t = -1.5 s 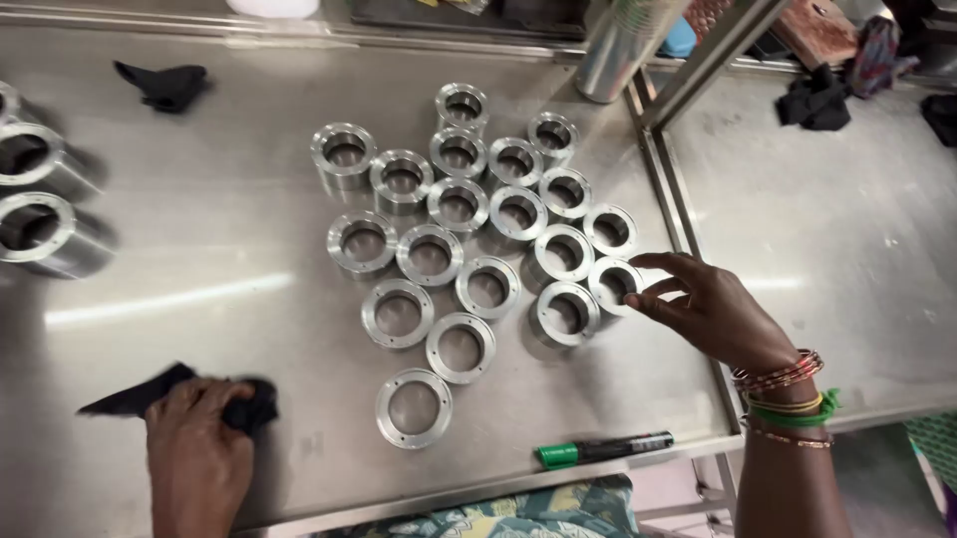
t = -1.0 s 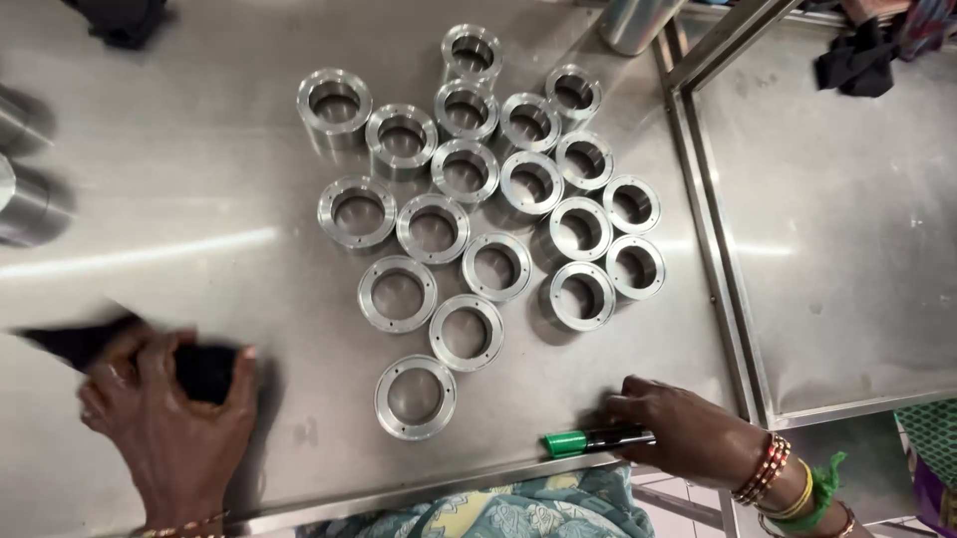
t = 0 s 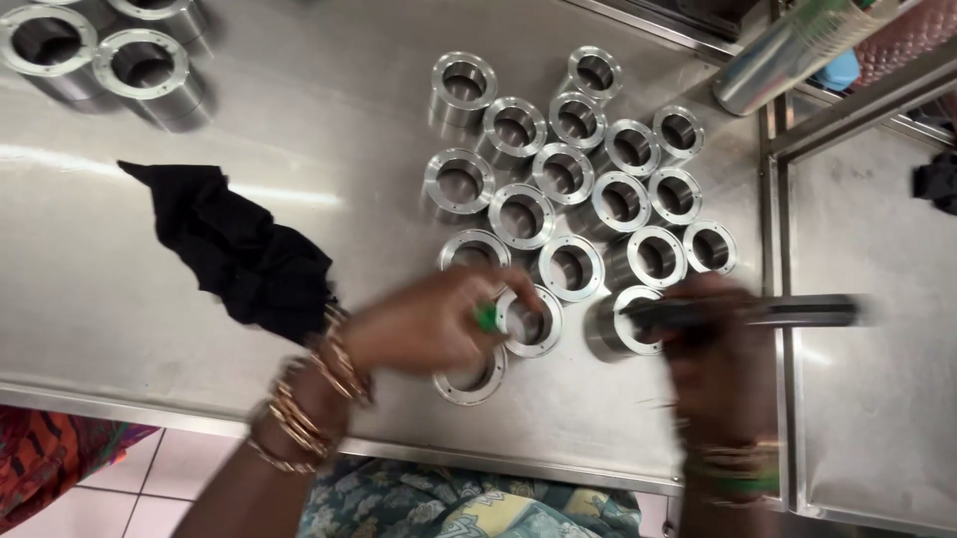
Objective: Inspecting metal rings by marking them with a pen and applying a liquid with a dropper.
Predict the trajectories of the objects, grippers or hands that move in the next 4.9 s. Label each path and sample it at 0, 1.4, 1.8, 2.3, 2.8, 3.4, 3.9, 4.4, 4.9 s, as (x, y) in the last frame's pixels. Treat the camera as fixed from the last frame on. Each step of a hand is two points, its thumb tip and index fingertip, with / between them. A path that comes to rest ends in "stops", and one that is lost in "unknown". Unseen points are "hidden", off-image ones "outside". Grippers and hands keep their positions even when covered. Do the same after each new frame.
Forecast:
black marker with green end: (755, 311) (518, 354) (594, 262) (537, 213) (490, 115) outside (566, 35) (619, 38) (629, 92)
green marker cap: (487, 315) (331, 125) (333, 126) (322, 124) (326, 122) (328, 118) (329, 124) stops
left hand: (523, 344)/(534, 310) (360, 106)/(345, 113) (361, 108)/(350, 114) (354, 107)/(342, 116) (353, 105)/(343, 113) (359, 103)/(344, 107) (360, 108)/(343, 109) (364, 112)/(345, 112) (370, 111)/(353, 115)
right hand: (741, 294)/(698, 287) (463, 357)/(474, 359) (524, 272)/(528, 276) (483, 226)/(494, 234) (443, 139)/(458, 148) (453, 5)/(465, 33) (519, 51)/(525, 74) (561, 58)/(565, 77) (583, 104)/(588, 116)

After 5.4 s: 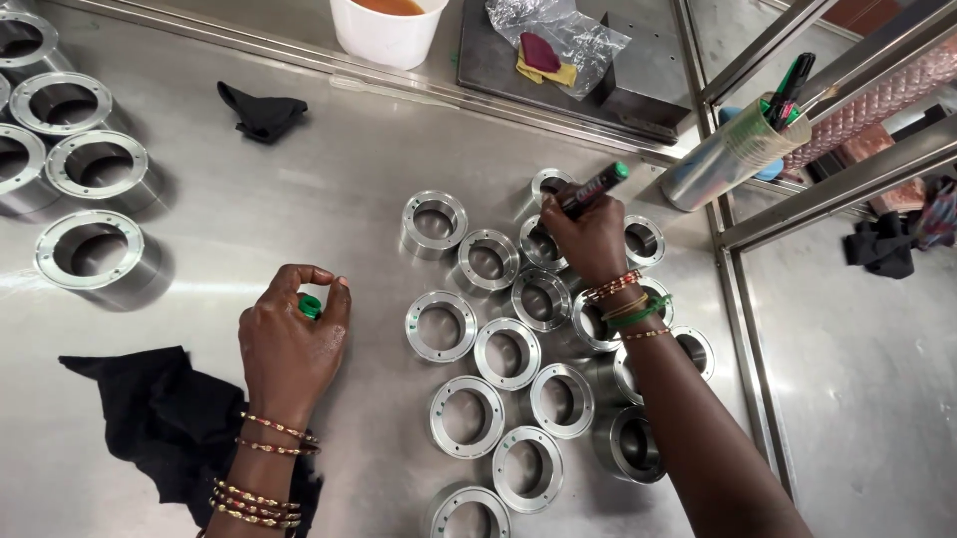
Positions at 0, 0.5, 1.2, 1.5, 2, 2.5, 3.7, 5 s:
black marker with green end: (589, 191) (596, 145) (653, 209) (638, 212) (648, 272) (648, 279) (541, 325) (706, 418)
green marker cap: (309, 305) (312, 309) (309, 306) (305, 309) (314, 305) (315, 307) (317, 306) (288, 305)
right hand: (540, 205)/(543, 211) (554, 151)/(556, 170) (608, 210)/(608, 228) (604, 212)/(605, 232) (596, 276)/(598, 292) (594, 288)/(598, 297) (488, 325)/(492, 336) (639, 412)/(640, 419)

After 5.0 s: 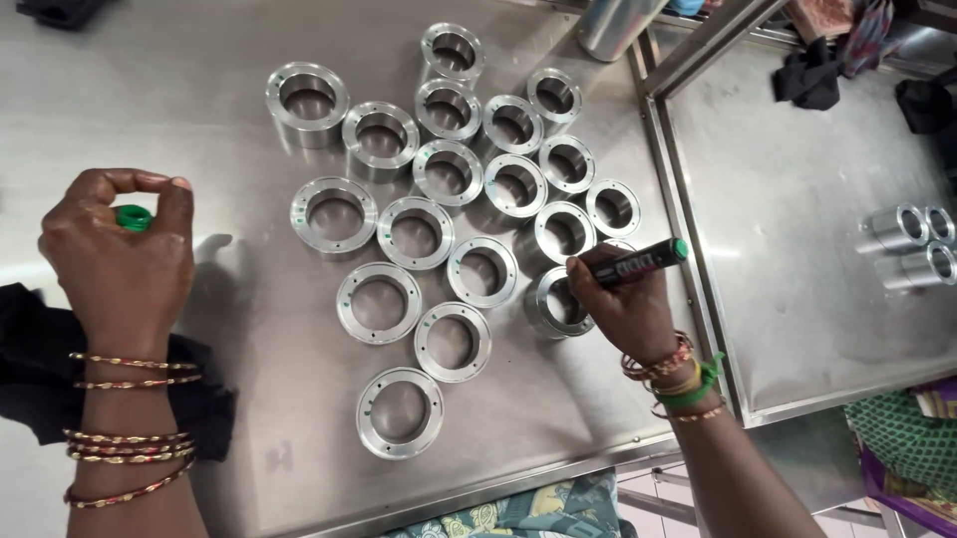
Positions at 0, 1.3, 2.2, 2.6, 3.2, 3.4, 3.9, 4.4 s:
black marker with green end: (634, 265) (612, 125) (583, 28) (684, 126) (688, 193) (666, 251) (693, 253) (559, 479)
green marker cap: (133, 218) (134, 232) (139, 235) (143, 235) (136, 215) (148, 212) (137, 223) (212, 324)
left hand: (181, 186)/(162, 198) (182, 203)/(167, 219) (184, 209)/(168, 218) (189, 208)/(165, 213) (183, 196)/(162, 210) (194, 189)/(170, 190) (188, 191)/(166, 202) (427, 446)/(452, 422)
right hand: (569, 272)/(571, 278) (566, 124)/(569, 145) (539, 46)/(548, 62) (632, 125)/(631, 147) (639, 192)/(641, 216) (619, 244)/(615, 252) (642, 246)/(634, 260) (469, 492)/(475, 479)

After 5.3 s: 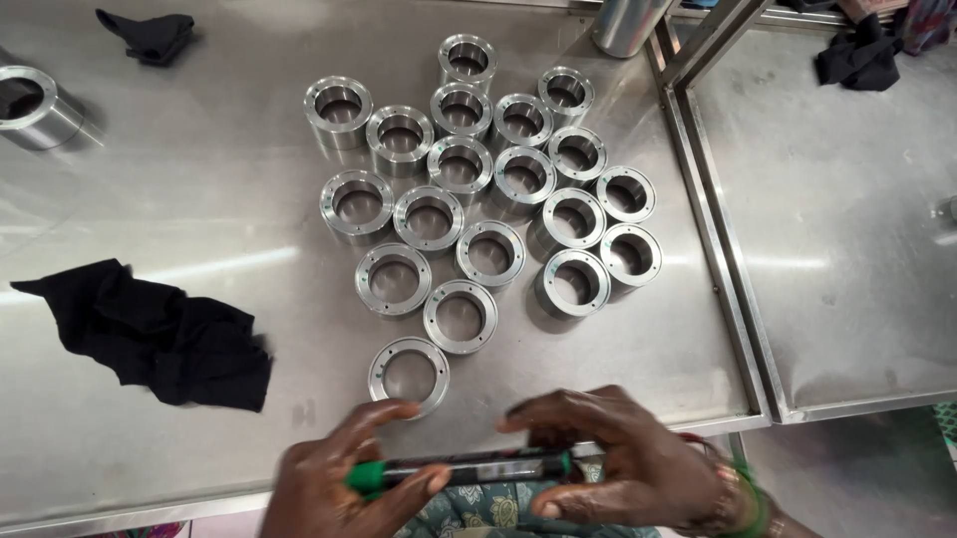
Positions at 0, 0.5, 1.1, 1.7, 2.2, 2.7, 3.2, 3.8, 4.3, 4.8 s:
black marker with green end: (471, 469) (492, 502) (597, 373) stops
green marker cap: (365, 478) (442, 497) (550, 394) stops
clear plastic dropper: outside outside outside outside outside outside outside outside (456, 155) (431, 162)
left hand: (440, 475)/(419, 425) (491, 482)/(500, 457) (115, 167)/(93, 168) (142, 146)/(130, 145) (138, 152)/(131, 154) (137, 151)/(137, 161) (141, 154)/(142, 165) (123, 150)/(126, 163) (244, 188)/(224, 166) (263, 188)/(245, 166)
right hand: (546, 504)/(508, 430) (552, 493)/(538, 487) (578, 228)/(576, 216) outside outside outside outside outside (458, 105)/(459, 110) (417, 109)/(424, 106)

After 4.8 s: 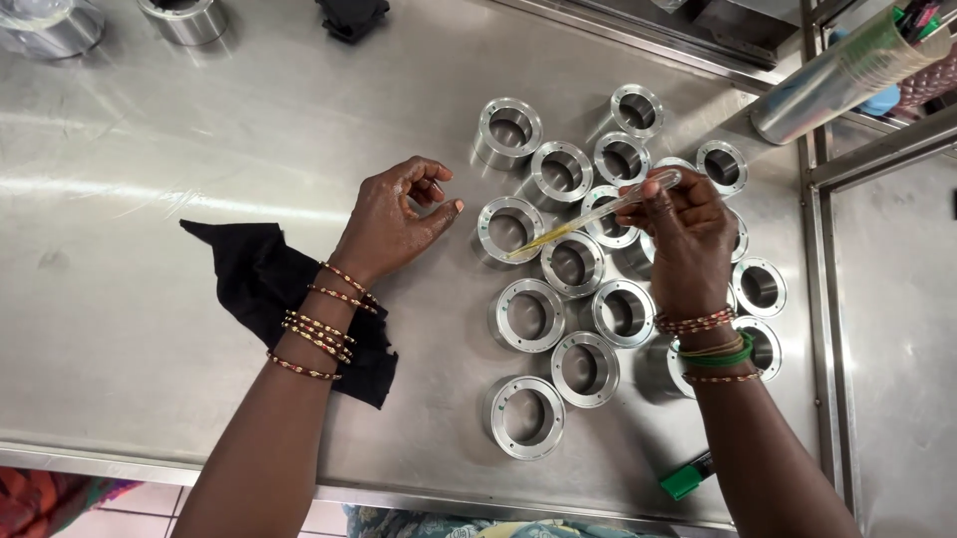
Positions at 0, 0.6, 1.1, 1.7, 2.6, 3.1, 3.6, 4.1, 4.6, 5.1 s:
clear plastic dropper: (595, 214) (585, 179) (606, 174) (651, 185) (659, 133) (708, 157) (697, 159) (620, 122) (580, 96) (620, 84)
machined metal ring: (510, 230) (512, 236) (516, 236) (517, 232) (436, 196) stops
left hand: (460, 208)/(448, 182) (508, 290)/(503, 177) (521, 289)/(515, 163) (520, 284)/(509, 160) (543, 246)/(558, 184) (552, 247)/(562, 202) (498, 195)/(493, 144) (437, 170)/(421, 125) (437, 174)/(422, 126) (439, 178)/(426, 132)
right hand: (650, 183)/(650, 179) (641, 151)/(641, 146) (659, 148)/(658, 143) (721, 159)/(719, 155) (725, 108)/(725, 105) (779, 134)/(780, 127) (758, 136)/(759, 127) (682, 94)/(682, 85) (627, 67)/(631, 62) (671, 52)/(677, 50)

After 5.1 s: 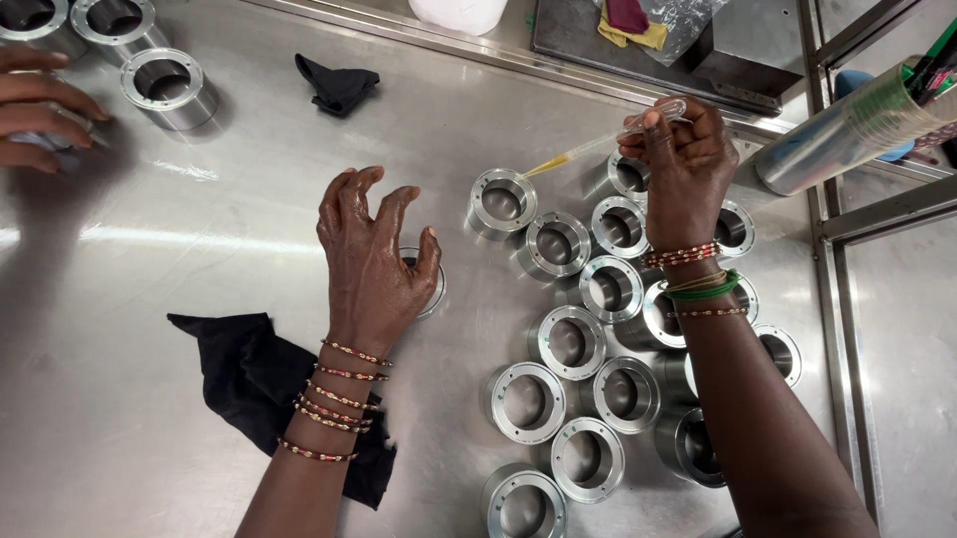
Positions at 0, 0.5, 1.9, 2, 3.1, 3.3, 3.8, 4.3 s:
clear plastic dropper: (603, 142) (622, 135) (659, 322) (657, 323) (631, 330) (602, 332) (603, 375) (651, 360)
machined metal ring: (502, 200) (493, 199) (351, 218) stops
machined metal ring: (571, 342) (571, 342) (571, 342) (571, 342) (491, 288) (471, 280) stops
left hand: (429, 238)/(415, 195) (510, 263)/(501, 225) (466, 289)/(441, 257) (470, 291)/(445, 260) (471, 278)/(449, 217) (454, 270)/(432, 217) (455, 247)/(432, 211) (520, 381)/(517, 278)
right hand: (650, 112)/(655, 108) (682, 104)/(687, 100) (715, 303)/(713, 285) (709, 306)/(709, 287) (686, 317)/(681, 297) (654, 313)/(650, 293) (655, 354)/(650, 332) (708, 345)/(710, 326)

